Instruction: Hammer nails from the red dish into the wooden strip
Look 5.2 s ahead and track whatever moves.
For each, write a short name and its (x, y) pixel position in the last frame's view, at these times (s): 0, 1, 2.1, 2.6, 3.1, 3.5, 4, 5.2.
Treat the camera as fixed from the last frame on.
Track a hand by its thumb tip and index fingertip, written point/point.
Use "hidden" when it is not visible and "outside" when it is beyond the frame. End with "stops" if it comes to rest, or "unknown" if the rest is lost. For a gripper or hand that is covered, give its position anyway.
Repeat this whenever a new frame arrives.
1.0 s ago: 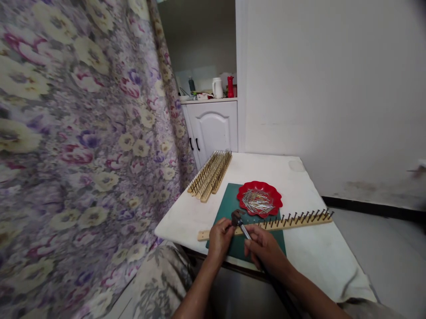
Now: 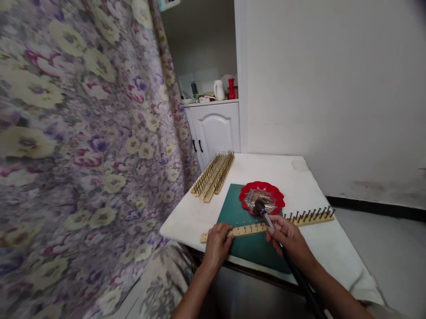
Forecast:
claw hammer with black handle: (283, 248) (312, 242) (309, 232) (306, 231) (303, 238) (292, 246) (289, 250) (284, 255)
steel nail: (233, 230) (248, 227) stops
steel nail: hidden hidden hidden hidden (257, 192) (268, 225) (261, 230) (238, 228)
left hand: (232, 236)/(235, 230) (234, 233)/(236, 228) (254, 199)/(259, 200) (254, 199)/(256, 201) (257, 195)/(258, 198) (269, 230)/(268, 233) (261, 231)/(260, 231) (238, 228)/(240, 232)
right hand: (268, 226)/(266, 221) (294, 209)/(290, 204) (295, 206)/(290, 201) (292, 206)/(288, 203) (287, 209)/(284, 204) (272, 222)/(274, 214) (270, 227)/(270, 218) (266, 232)/(264, 224)

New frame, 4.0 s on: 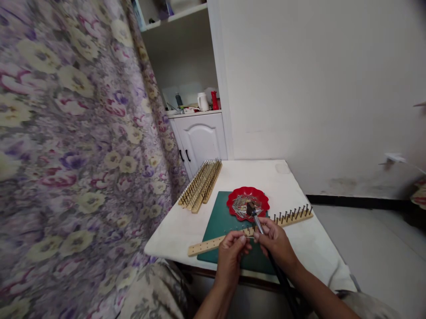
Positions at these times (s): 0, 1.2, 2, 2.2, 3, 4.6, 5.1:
claw hammer with black handle: (272, 253) (267, 259) (248, 265) (250, 265) (261, 260) (292, 240) (287, 248)
steel nail: (247, 237) (227, 238) (230, 240) (230, 240) (226, 239) (232, 238) (232, 238)
left hand: (246, 238)/(245, 238) (225, 237)/(228, 241) (224, 241)/(227, 246) (224, 241)/(227, 247) (221, 241)/(224, 240) (253, 204)/(256, 204) (233, 218)/(232, 216)
right hand: (253, 233)/(254, 223) (249, 238)/(249, 230) (234, 250)/(232, 245) (234, 250)/(232, 244) (246, 240)/(244, 235) (277, 210)/(274, 208) (271, 219)/(269, 215)

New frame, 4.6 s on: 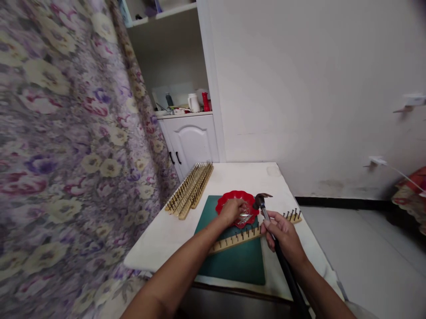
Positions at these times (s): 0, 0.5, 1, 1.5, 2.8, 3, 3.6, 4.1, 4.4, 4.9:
claw hammer with black handle: (280, 251) (274, 260) (262, 261) (256, 270) (226, 284) (226, 285) (259, 262) (269, 258) (274, 257) (275, 260)
steel nail: hidden (223, 224) (209, 243) (212, 247) (214, 250) (213, 250) (222, 246) stops
left hand: (242, 210)/(245, 210) (219, 227)/(219, 225) (202, 248)/(204, 250) (205, 249)/(208, 250) (203, 251)/(207, 254) (203, 251)/(206, 255) (203, 257)/(204, 248) (206, 254)/(209, 246) (208, 256)/(209, 246) (203, 260)/(206, 245)
right hand: (265, 219)/(262, 215) (258, 229)/(257, 223) (248, 236)/(247, 231) (239, 247)/(238, 240) (208, 263)/(208, 258) (208, 264)/(208, 257) (244, 238)/(242, 232) (254, 229)/(251, 223) (259, 225)/(256, 218) (257, 226)/(255, 219)

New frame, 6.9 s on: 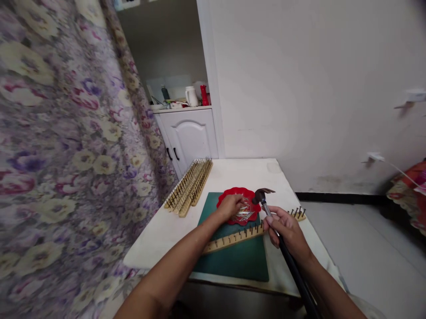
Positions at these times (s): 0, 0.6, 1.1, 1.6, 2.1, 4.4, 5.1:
claw hammer with black handle: (283, 246) (273, 269) (262, 273) (255, 275) (234, 284) (284, 248) (283, 248)
steel nail: (242, 203) (203, 246) (211, 245) (214, 246) (215, 249) hidden hidden
left hand: (241, 206)/(243, 206) (199, 249)/(201, 251) (206, 248)/(208, 249) (207, 250)/(210, 252) (207, 252)/(210, 256) unknown
right hand: (267, 216)/(263, 210) (254, 233)/(250, 227) (243, 245)/(241, 238) (237, 251)/(235, 244) (216, 266)/(215, 258) (270, 214)/(267, 210) (269, 213)/(268, 212)

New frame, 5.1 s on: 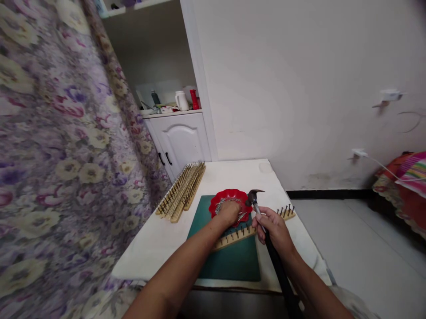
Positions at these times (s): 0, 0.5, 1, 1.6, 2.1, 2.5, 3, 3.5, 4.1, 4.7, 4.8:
claw hammer with black handle: (270, 247) (271, 249) (274, 253) (259, 269) (252, 269) (221, 286) (211, 289) (209, 288) (242, 271) (268, 251) (267, 248)
steel nail: hidden (236, 204) (191, 220) (187, 255) (187, 257) (187, 258) (184, 260) (183, 260) (185, 261) hidden hidden
left hand: (240, 216)/(239, 218) (234, 209)/(237, 209) (194, 216)/(194, 218) (191, 252)/(194, 253) (191, 253)/(195, 255) (192, 255)/(195, 258) (191, 256)/(195, 258) (189, 257)/(194, 260) (189, 258)/(193, 255) (225, 217)/(229, 218) (228, 216)/(230, 219)
right hand: (257, 214)/(256, 213) (256, 214)/(256, 213) (258, 215)/(254, 213) (240, 235)/(236, 231) (235, 240)/(231, 236) (205, 264)/(204, 259) (194, 268)/(195, 263) (193, 271)/(192, 263) (226, 247)/(225, 241) (252, 217)/(250, 212) (253, 217)/(251, 212)

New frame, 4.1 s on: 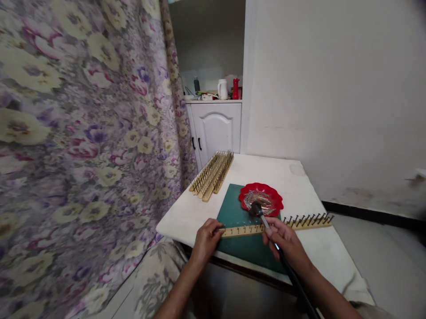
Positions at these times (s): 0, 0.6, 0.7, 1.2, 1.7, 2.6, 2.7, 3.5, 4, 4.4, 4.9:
claw hammer with black handle: (282, 253) (310, 242) (310, 240) (310, 240) (305, 252) (279, 261) (274, 261) (251, 267) (254, 266) (297, 245) (309, 238)
steel nail: hidden hidden hidden (261, 197) (227, 210) (227, 232) (227, 232) (225, 235) (225, 232) (218, 231) hidden
left hand: (222, 230)/(225, 228) (257, 204)/(261, 206) (258, 204)/(260, 207) (257, 204)/(258, 206) (226, 208)/(224, 210) (225, 232)/(227, 235) (225, 232)/(228, 235) (224, 233)/(227, 237) (224, 232)/(226, 234) (217, 219)/(220, 219) (255, 194)/(256, 196)
right hand: (266, 228)/(262, 223) (297, 208)/(291, 203) (297, 208)/(292, 204) (296, 207)/(292, 206) (287, 215)/(282, 211) (262, 234)/(259, 229) (257, 236)/(253, 231) (235, 246)/(232, 240) (238, 246)/(236, 240) (284, 215)/(280, 211) (297, 207)/(292, 204)

